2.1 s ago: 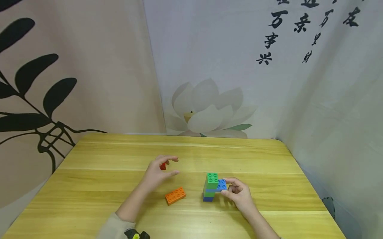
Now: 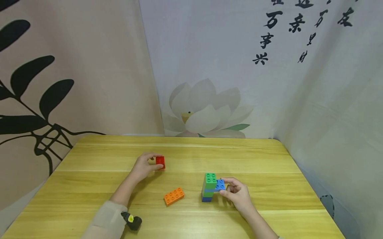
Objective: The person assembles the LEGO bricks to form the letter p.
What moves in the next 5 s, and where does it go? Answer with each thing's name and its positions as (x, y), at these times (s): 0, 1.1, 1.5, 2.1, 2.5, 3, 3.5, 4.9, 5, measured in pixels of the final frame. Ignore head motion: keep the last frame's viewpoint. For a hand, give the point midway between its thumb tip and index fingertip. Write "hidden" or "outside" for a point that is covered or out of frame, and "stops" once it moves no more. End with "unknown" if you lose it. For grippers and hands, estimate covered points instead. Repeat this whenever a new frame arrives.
red square LEGO brick: (160, 162) (187, 163) (201, 164) (219, 169) (224, 173) (225, 176) (226, 178) stops
left hand: (159, 160) (187, 161) (202, 164) (219, 168) (224, 172) (225, 176) (225, 178) (212, 171) (207, 171)

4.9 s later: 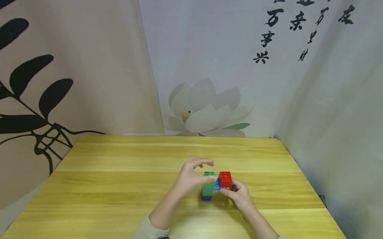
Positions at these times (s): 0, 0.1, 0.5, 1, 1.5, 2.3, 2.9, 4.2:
orange flat LEGO brick: (174, 195) (174, 195) (174, 195) (174, 195) (174, 195) (175, 196) (173, 194) (196, 176)
left hand: (212, 170) (208, 170) (192, 174) (179, 185) (171, 193) (171, 196) (170, 194) (192, 176)

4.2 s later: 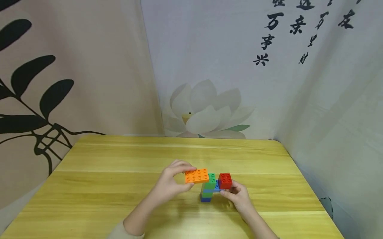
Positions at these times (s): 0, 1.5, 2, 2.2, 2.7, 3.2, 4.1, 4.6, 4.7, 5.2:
red square LEGO brick: (225, 181) (225, 181) (225, 181) (225, 181) (225, 181) (225, 181) (225, 181) (218, 179) (217, 178) (212, 179)
orange flat LEGO brick: (196, 176) (217, 176) (216, 176) (216, 176) (217, 176) (216, 176) (214, 173) (209, 169) (207, 168) (203, 169)
green and blue LEGO stack: (209, 189) (209, 189) (209, 189) (209, 189) (209, 189) (209, 189) (208, 193) (203, 194) (203, 194) (198, 194)
left hand: (192, 177) (212, 176) (212, 176) (212, 176) (212, 176) (211, 175) (205, 172) (200, 167) (198, 166) (194, 166)
right hand: (216, 187) (216, 186) (216, 186) (216, 185) (216, 185) (216, 186) (217, 183) (215, 180) (214, 179) (208, 179)

